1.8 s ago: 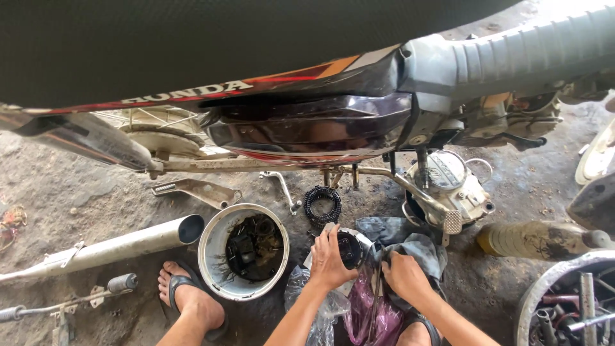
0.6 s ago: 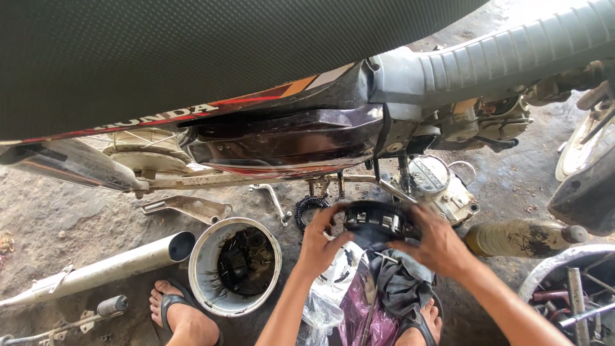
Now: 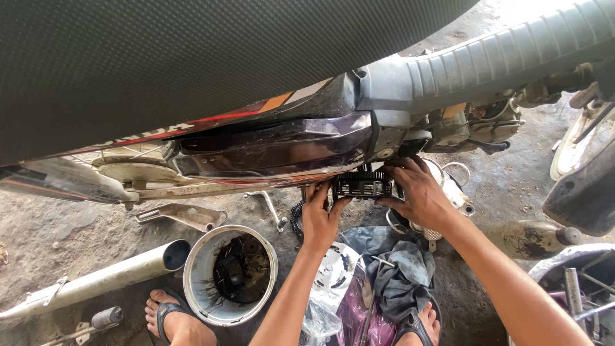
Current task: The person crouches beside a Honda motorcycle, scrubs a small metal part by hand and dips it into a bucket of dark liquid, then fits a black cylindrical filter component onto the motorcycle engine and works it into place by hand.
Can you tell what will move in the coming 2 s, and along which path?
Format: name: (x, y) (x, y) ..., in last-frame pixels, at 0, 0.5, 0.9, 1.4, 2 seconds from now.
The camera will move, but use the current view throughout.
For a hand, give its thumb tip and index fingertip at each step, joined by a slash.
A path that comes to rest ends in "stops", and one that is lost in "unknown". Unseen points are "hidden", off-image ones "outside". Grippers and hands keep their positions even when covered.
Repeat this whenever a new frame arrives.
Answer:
black toothed clutch assembly: (361, 185) (367, 184) (369, 180) (366, 216) (372, 242)
left hand: (347, 199)/(332, 178) (351, 199)/(333, 179) (351, 197)/(333, 178) (350, 218)/(347, 204) (333, 216)/(331, 220)
right hand: (379, 203)/(387, 170) (380, 198)/(383, 163) (383, 198)/(387, 159) (389, 231)/(384, 199) (393, 262)/(395, 220)

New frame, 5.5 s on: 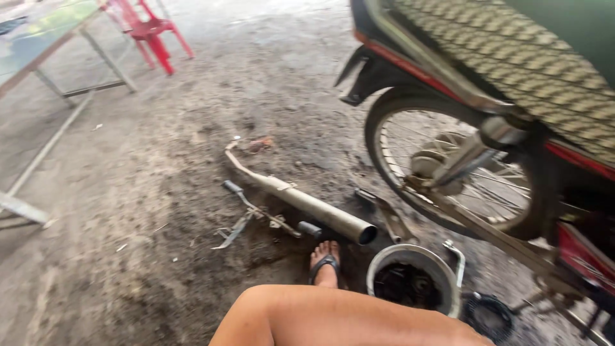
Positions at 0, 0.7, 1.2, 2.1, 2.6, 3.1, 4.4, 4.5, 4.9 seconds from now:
round metal clutch drum: hidden hidden outside outside outside outside (512, 325) (504, 322) (500, 322)
left hand: outside outside outside outside/(449, 343) outside/(487, 344) outside/(483, 334) (490, 327)/(507, 326) (485, 319)/(500, 325) (480, 302)/(492, 316)
right hand: (572, 305)/(598, 287) outside outside outside outside outside (552, 343)/(542, 340) (544, 340)/(541, 337) outside

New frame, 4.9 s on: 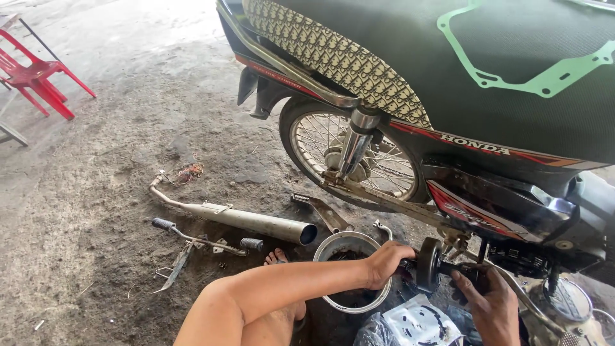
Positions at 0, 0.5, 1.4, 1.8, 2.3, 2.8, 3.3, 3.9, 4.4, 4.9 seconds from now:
round metal clutch drum: (431, 265) (426, 262) (433, 263) (439, 249) (497, 276) (514, 310) (546, 320) (550, 318) (554, 311) (554, 311)
left hand: (416, 254)/(426, 262) (409, 245)/(418, 256) (424, 246)/(432, 257) (423, 237)/(430, 246) (465, 271)/(487, 281) (428, 337)/(430, 329) (398, 282)/(400, 279) (340, 289)/(340, 279) (348, 265)/(344, 263) (348, 258)/(345, 256)
right hand: (456, 274)/(468, 272) (455, 272)/(459, 271) (467, 268)/(468, 266) (422, 270)/(462, 234) (506, 280)/(505, 269) (530, 324)/(522, 298) (566, 337)/(556, 307) (572, 335)/(565, 309) (552, 324)/(584, 288) (570, 341)/(605, 326)

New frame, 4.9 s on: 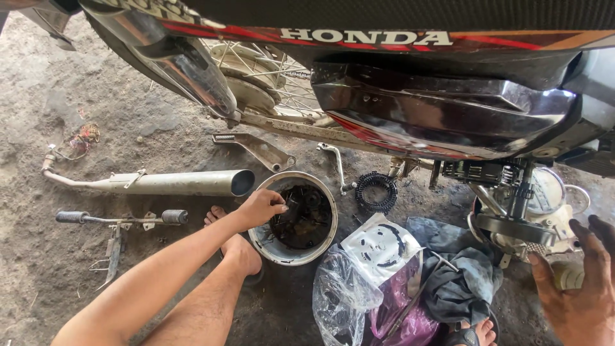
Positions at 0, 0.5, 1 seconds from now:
left hand: (285, 208)/(283, 205) (291, 202)/(291, 204) (238, 191)/(233, 183)
right hand: (532, 259)/(576, 238) (515, 295)/(535, 287) (410, 291)/(411, 276)

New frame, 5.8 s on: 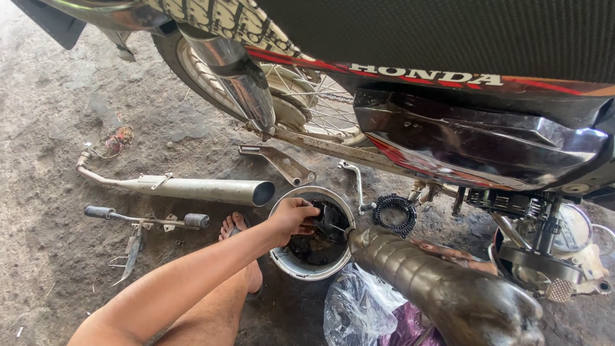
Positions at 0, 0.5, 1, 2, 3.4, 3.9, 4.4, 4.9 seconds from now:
grimy plastic squirt bottle: hidden hidden (434, 290) (422, 291) (434, 292) (429, 295) (420, 296) (432, 291)
small black metal part: (327, 223) (328, 243) (321, 237) (318, 246) (312, 240) (316, 236) (314, 235) (319, 238)
left hand: (317, 211)/(314, 211) (308, 245)/(312, 241) (306, 247)/(304, 248) (303, 249)/(313, 250) (311, 234)/(313, 229) (313, 227)/(311, 225) (314, 226)/(313, 222) (311, 233)/(313, 228)

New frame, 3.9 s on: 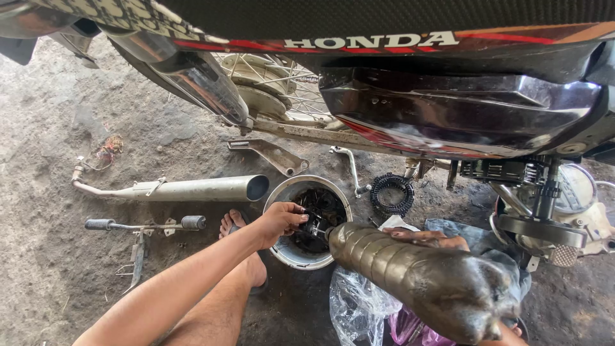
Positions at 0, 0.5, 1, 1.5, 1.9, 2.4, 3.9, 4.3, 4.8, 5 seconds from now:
grimy plastic squirt bottle: (425, 275) (421, 274) (431, 271) (425, 275) (429, 264) (413, 263) outside outside outside outside
small black metal part: (310, 226) (308, 225) (312, 228) (309, 230) (318, 232) (316, 237) (317, 248) (336, 234) (402, 261) (422, 273)
left hand: (306, 218)/(304, 216) (306, 216)/(305, 213) (304, 224)/(306, 219) (300, 209)/(297, 213) (302, 235)/(303, 233) (298, 243)/(305, 238) (308, 240)/(315, 235) (324, 235)/(332, 231) (367, 277)/(375, 276) (382, 296)/(395, 293)
right hand: (414, 287)/(411, 267) (442, 288)/(437, 273) (439, 261)/(430, 244) (400, 271)/(389, 250) (405, 307)/(398, 286) (408, 314)/(404, 296) outside outside/(610, 316) outside/(600, 321) outside/(596, 330)

